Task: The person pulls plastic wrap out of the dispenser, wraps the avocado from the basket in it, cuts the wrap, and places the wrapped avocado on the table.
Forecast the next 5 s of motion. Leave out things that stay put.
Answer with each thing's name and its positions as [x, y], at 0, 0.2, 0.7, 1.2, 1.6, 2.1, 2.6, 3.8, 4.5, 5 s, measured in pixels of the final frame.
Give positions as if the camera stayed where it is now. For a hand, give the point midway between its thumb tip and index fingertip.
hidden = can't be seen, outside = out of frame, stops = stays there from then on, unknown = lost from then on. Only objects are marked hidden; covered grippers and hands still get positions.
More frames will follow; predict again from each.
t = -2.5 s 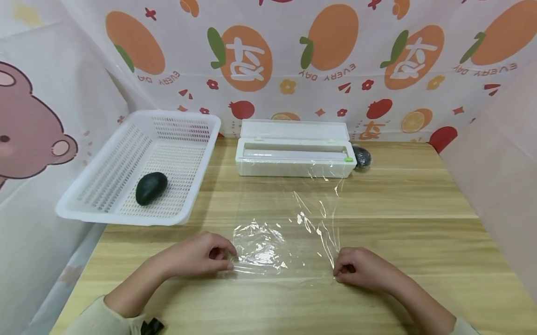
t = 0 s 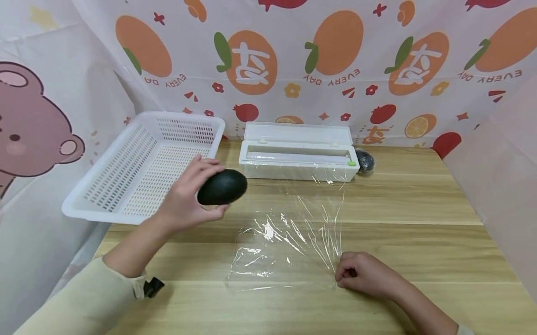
dark green avocado: [222, 188] [239, 198] [277, 224] [288, 234] [291, 234] [289, 233] [295, 248] stops
clear plastic wrap sheet: [289, 236] [289, 237] [292, 235] [291, 233] [292, 233] [291, 233] [291, 232] [291, 233] [293, 222] [293, 220]
left hand: [210, 187] [229, 198] [265, 224] [277, 235] [279, 235] [278, 232] [284, 249] [286, 251] [287, 245] [286, 245]
right hand: [325, 285] [325, 286] [324, 286] [323, 285] [324, 285] [324, 285] [325, 284] [304, 292] [303, 262] [304, 248]

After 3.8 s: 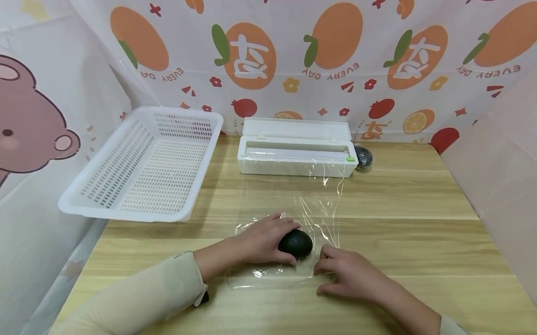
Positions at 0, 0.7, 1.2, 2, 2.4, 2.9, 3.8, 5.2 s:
dark green avocado: [294, 245] [295, 241] [295, 241] [294, 236] [293, 233] [295, 231] [292, 227] [292, 218]
clear plastic wrap sheet: [290, 229] [292, 217] [292, 216] [292, 213] [293, 212] [294, 210] [293, 208] [293, 203]
left hand: [285, 247] [286, 240] [285, 241] [280, 223] [279, 240] [281, 230] [275, 223] [275, 209]
right hand: [303, 287] [303, 257] [303, 244] [282, 229] [283, 225] [287, 214] [283, 222] [282, 215]

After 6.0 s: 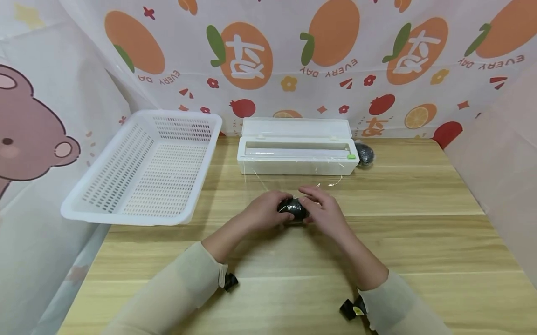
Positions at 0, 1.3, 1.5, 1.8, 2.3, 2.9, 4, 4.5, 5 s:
dark green avocado: [293, 210] [292, 203] [292, 201] [292, 200] [294, 196] [295, 191] [294, 184] [296, 181] [293, 179]
clear plastic wrap sheet: [294, 198] [293, 194] [293, 193] [293, 193] [295, 190] [295, 186] [294, 181] stops
left hand: [279, 210] [280, 200] [281, 198] [280, 199] [282, 197] [280, 189] [278, 183] [279, 178] [270, 173]
right hand: [285, 194] [288, 190] [286, 191] [280, 194] [279, 189] [283, 181] [282, 173] [280, 179] [282, 179]

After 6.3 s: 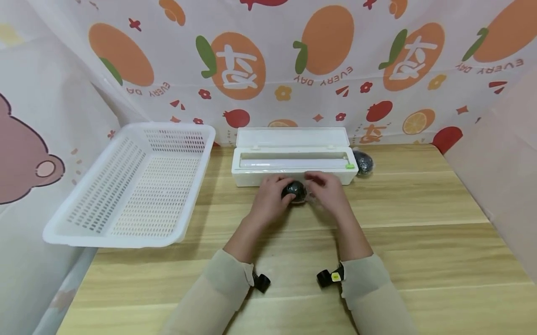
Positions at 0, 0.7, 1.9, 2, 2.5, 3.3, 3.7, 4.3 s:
left hand: [280, 188] [279, 187] [277, 190] [278, 190] [277, 191] [325, 169] [338, 166] [335, 171]
right hand: [290, 179] [290, 184] [313, 171] [320, 168] [324, 164] stops

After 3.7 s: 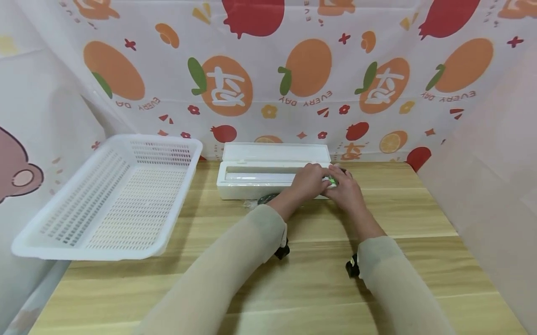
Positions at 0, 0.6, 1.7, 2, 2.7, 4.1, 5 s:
left hand: [319, 180] [317, 184] [288, 183] [286, 182] [283, 184] [239, 183] [217, 181]

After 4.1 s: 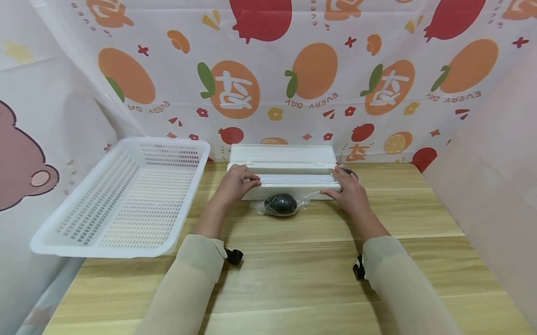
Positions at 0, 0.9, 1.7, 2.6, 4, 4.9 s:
left hand: [246, 183] [225, 182] [221, 181] [216, 183] [268, 211] [265, 200]
right hand: [313, 181] [313, 181] [314, 181] [313, 180] [283, 198] [279, 209]

